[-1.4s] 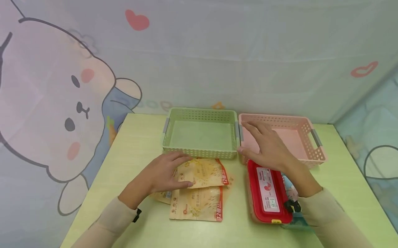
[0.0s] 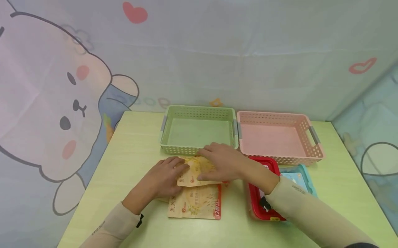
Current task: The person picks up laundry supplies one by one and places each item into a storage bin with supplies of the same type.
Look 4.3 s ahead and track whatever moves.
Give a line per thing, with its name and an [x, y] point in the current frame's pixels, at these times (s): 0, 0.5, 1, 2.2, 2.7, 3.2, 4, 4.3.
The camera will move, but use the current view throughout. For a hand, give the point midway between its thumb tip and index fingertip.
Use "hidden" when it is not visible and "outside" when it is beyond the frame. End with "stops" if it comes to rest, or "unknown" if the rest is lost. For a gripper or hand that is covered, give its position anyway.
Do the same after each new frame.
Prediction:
yellow laundry supply pouch: [198, 172] [192, 172] [193, 169] [200, 164] [200, 154] [198, 143] [199, 121] [197, 107]
left hand: [186, 173] [186, 169] [184, 168] [187, 164] [184, 156] [191, 153] [194, 133] [191, 123]
right hand: [196, 164] [197, 182] [200, 179] [214, 172] [215, 156] [214, 144] [215, 121] [216, 110]

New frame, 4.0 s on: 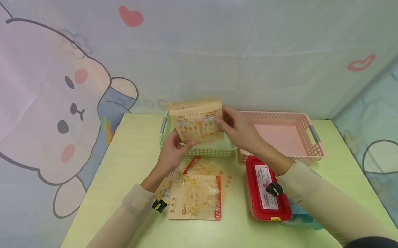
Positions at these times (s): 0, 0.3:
yellow laundry supply pouch: [197, 121] [195, 108]
left hand: [192, 134] [189, 124]
right hand: [214, 121] [215, 110]

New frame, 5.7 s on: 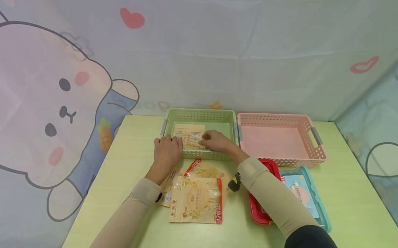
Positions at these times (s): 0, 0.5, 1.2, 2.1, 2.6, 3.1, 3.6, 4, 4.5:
yellow laundry supply pouch: [197, 200] [197, 200] [197, 200] [197, 200] [197, 200] [196, 199] [196, 201] [196, 196] [194, 183]
left hand: [178, 142] [178, 141] [183, 138] [187, 169] [184, 175] [184, 176] [187, 176] [188, 173] [187, 159]
right hand: [199, 139] [199, 135] [195, 132] [192, 162] [195, 172] [199, 175] [201, 175] [200, 171] [198, 163]

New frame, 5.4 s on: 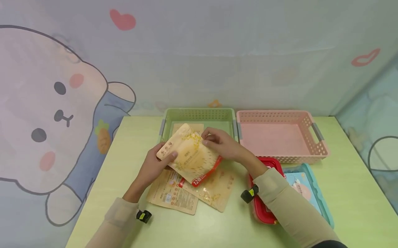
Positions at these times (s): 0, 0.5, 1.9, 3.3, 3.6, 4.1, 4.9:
yellow laundry supply pouch: [190, 154] [189, 145] [209, 115] [211, 126] [212, 128] [213, 130] [212, 133]
left hand: [176, 149] [184, 150] [195, 118] [199, 125] [199, 126] [200, 129] [200, 133]
right hand: [201, 141] [204, 133] [224, 116] [224, 126] [223, 128] [223, 134] [221, 128]

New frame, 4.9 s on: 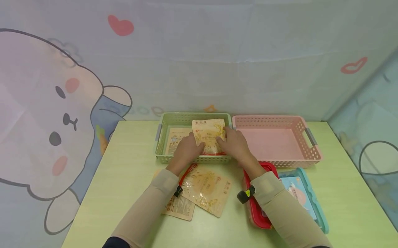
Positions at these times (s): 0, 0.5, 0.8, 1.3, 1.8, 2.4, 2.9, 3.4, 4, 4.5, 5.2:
left hand: [197, 137] [197, 142] [198, 145] [199, 146] [198, 140] [199, 139] [201, 138] [204, 140] [205, 162] [203, 189] [210, 202]
right hand: [217, 132] [217, 133] [216, 134] [212, 133] [204, 143] [203, 145] [203, 150] [200, 161] [205, 166] [213, 171] [220, 178]

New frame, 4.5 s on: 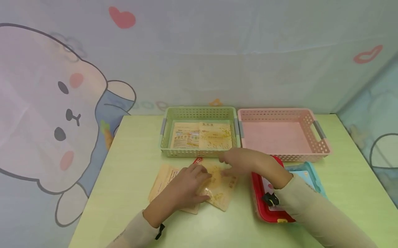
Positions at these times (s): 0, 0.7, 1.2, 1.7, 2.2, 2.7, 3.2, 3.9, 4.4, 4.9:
yellow laundry supply pouch: [213, 182] [213, 182] [213, 182] [210, 177] [207, 175] [214, 171] [208, 174] [211, 171] [210, 165] [212, 155]
left hand: [209, 184] [216, 197] [217, 197] [217, 192] [210, 186] [198, 172] [194, 166] [198, 178] [200, 170] [198, 164]
right hand: [219, 166] [226, 173] [226, 173] [231, 167] [230, 166] [225, 162] [224, 155] [227, 161] [225, 155] [225, 150]

